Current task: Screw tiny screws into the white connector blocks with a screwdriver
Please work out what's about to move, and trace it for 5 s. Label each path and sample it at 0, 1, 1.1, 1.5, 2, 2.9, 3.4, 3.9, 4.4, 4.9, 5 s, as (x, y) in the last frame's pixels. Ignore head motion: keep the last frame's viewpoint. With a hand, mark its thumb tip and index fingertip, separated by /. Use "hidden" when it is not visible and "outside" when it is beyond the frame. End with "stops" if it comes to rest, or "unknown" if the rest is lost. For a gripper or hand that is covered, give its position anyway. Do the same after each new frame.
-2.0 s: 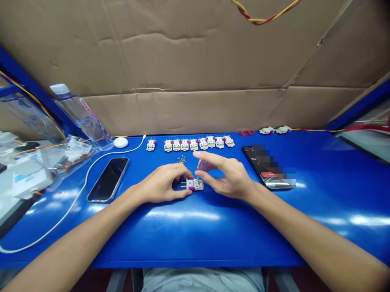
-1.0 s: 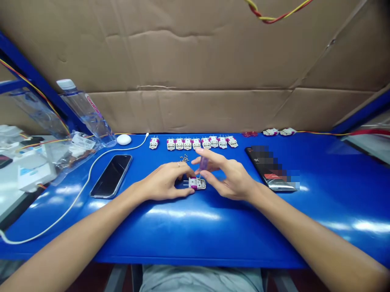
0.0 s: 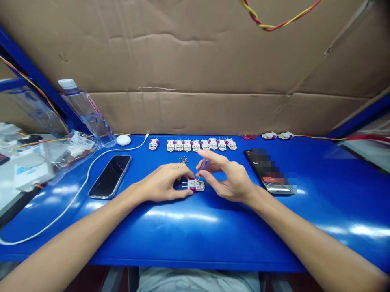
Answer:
left hand: (193, 194)/(192, 184) (190, 192)/(190, 184) (189, 192)/(191, 183) (189, 191)/(191, 182) (190, 191)/(191, 182) (190, 191)/(190, 183) (191, 191)/(192, 182) (190, 192)/(184, 184) stops

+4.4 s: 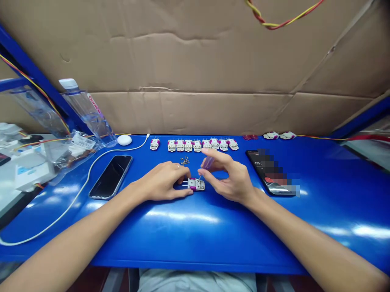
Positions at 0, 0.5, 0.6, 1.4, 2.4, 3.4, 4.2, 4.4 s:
small purple-handled screwdriver: (205, 165) (207, 162) (207, 164) (205, 166) (210, 154) (208, 158) (215, 162) (216, 161)
left hand: (192, 191)/(184, 185) (192, 192)/(185, 184) (192, 192)/(184, 185) (191, 191)/(183, 185) (192, 191)/(187, 183) (186, 189)/(182, 183) (194, 179)/(193, 174) (192, 177)/(191, 177)
right hand: (202, 171)/(201, 149) (203, 172)/(200, 148) (202, 172)/(200, 150) (199, 172)/(198, 152) (207, 160)/(211, 150) (203, 162)/(202, 156) (211, 164)/(213, 153) (211, 164)/(213, 154)

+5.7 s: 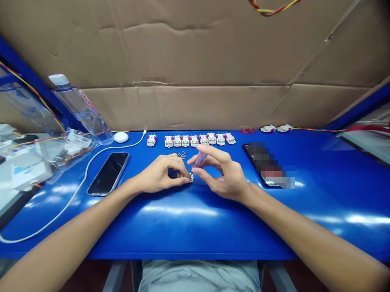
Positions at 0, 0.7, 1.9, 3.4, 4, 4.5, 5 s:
right hand: (194, 173)/(198, 146) (194, 172)/(192, 146) stops

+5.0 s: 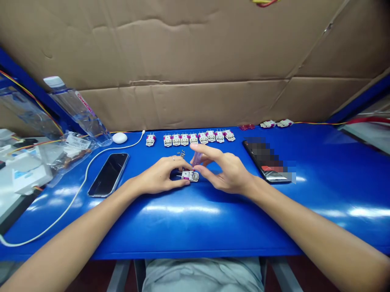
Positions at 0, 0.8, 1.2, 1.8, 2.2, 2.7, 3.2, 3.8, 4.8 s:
right hand: (197, 168)/(187, 144) (197, 168)/(187, 144) (195, 169)/(188, 146) (196, 170)/(188, 146) (196, 170)/(189, 145) (194, 171)/(188, 146) (197, 168)/(186, 145) (193, 171)/(187, 146) (193, 170)/(183, 151)

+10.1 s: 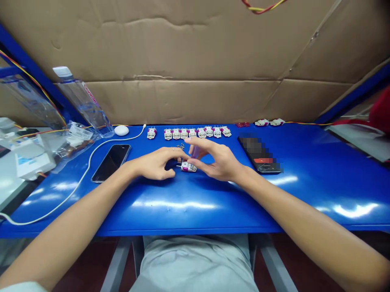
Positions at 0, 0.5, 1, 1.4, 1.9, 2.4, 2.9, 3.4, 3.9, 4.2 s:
left hand: (170, 172)/(186, 167) (181, 164)/(190, 164) (174, 168)/(180, 173) (165, 167)/(161, 173) (160, 184)/(165, 177) (138, 215)/(143, 202) (191, 172)/(189, 168) (193, 171)/(190, 167) stops

